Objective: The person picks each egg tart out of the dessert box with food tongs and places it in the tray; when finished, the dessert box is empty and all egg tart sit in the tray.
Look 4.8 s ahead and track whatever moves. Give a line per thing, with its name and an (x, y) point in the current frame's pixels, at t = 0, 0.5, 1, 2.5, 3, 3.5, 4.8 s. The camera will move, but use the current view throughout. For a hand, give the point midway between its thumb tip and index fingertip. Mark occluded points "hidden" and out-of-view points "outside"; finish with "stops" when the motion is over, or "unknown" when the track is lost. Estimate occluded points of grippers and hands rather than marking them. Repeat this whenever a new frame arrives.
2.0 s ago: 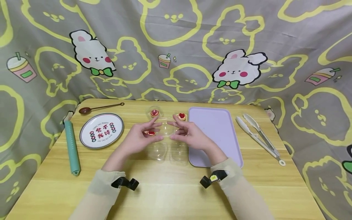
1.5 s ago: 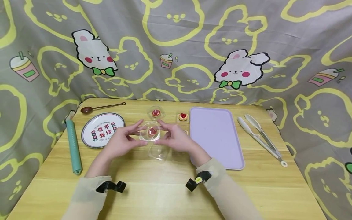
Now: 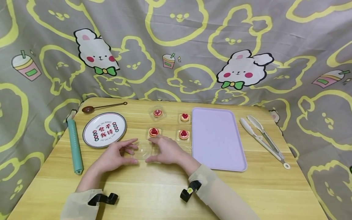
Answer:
left hand: (137, 152) (135, 149) (138, 132) (150, 120) (151, 116) (156, 118) (157, 117)
right hand: (146, 150) (149, 149) (158, 133) (159, 108) (159, 113) (160, 116) (161, 116)

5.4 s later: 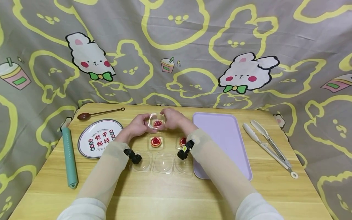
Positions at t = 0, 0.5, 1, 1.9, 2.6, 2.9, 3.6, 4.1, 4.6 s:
clear plastic dome lid: (157, 122) (157, 122) (158, 121) (162, 123) (168, 132) (170, 134) (168, 135) (171, 136) (171, 139)
left hand: (156, 124) (154, 123) (155, 122) (154, 122) (164, 131) (164, 131) (164, 133) (165, 135) (168, 137)
right hand: (159, 122) (160, 123) (161, 121) (168, 121) (173, 131) (176, 130) (176, 131) (179, 131) (177, 134)

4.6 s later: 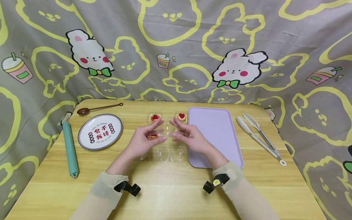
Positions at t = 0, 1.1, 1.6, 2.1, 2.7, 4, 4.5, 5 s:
clear plastic dome lid: (167, 130) (156, 135) (132, 140) (118, 149) (118, 154) stops
left hand: (164, 129) (151, 132) (125, 140) (111, 150) (111, 155) (112, 143) (132, 135) (158, 132)
right hand: (173, 126) (162, 131) (138, 139) (123, 148) (123, 153) (145, 136) (175, 129) (210, 126)

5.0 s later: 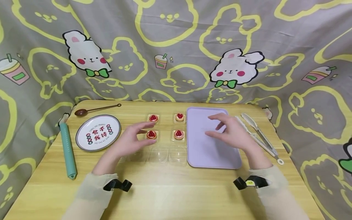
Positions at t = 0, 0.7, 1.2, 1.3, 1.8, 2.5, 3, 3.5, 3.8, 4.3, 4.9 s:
white and steel food tongs: (259, 137) (259, 137) (258, 137) (258, 137) (259, 135) (242, 128) (221, 128) (209, 128) (204, 129) (201, 129) (206, 125)
egg tart with red topping: (178, 134) (178, 134) (178, 134) (178, 134) (178, 134) (178, 134) (178, 134) (178, 134) (178, 134) (179, 133) (182, 128)
left hand: (156, 132) (175, 130) (176, 132) stops
right hand: (208, 126) (251, 128) (255, 133) (255, 134) (256, 133) (238, 128) (218, 129) (205, 129) (200, 130) (198, 131) (202, 127)

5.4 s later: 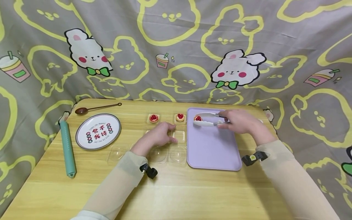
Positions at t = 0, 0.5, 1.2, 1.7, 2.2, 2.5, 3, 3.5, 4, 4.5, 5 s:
white and steel food tongs: (223, 120) (226, 122) (228, 120) (219, 121) (203, 123) (194, 124) (180, 127) (172, 127) (170, 128) (175, 125) (200, 119)
egg tart with red topping: hidden hidden hidden hidden (150, 134) (150, 134) (150, 134) (150, 134) (151, 133) (153, 130) (175, 122)
left hand: (177, 134) (177, 134) (177, 133) (171, 129) (151, 130) (149, 133) stops
right hand: (219, 122) (222, 123) (224, 121) (215, 121) (199, 124) (190, 126) (177, 129) (170, 130) (168, 131) (171, 129) (196, 122)

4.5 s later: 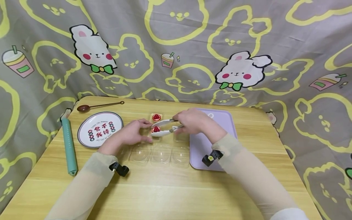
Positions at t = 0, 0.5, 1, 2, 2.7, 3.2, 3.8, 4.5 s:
white and steel food tongs: (179, 125) (205, 120) (234, 117) (244, 123) (243, 120) (230, 115) (211, 112) (203, 112)
egg tart with red topping: (157, 130) (180, 122) (208, 116) (220, 123) stops
left hand: (152, 133) (152, 134) (153, 133) (152, 133) (153, 133) (165, 120) (182, 115) (182, 116)
right hand: (175, 129) (201, 123) (229, 118) (241, 127) (240, 120) (224, 115) (208, 112) (202, 116)

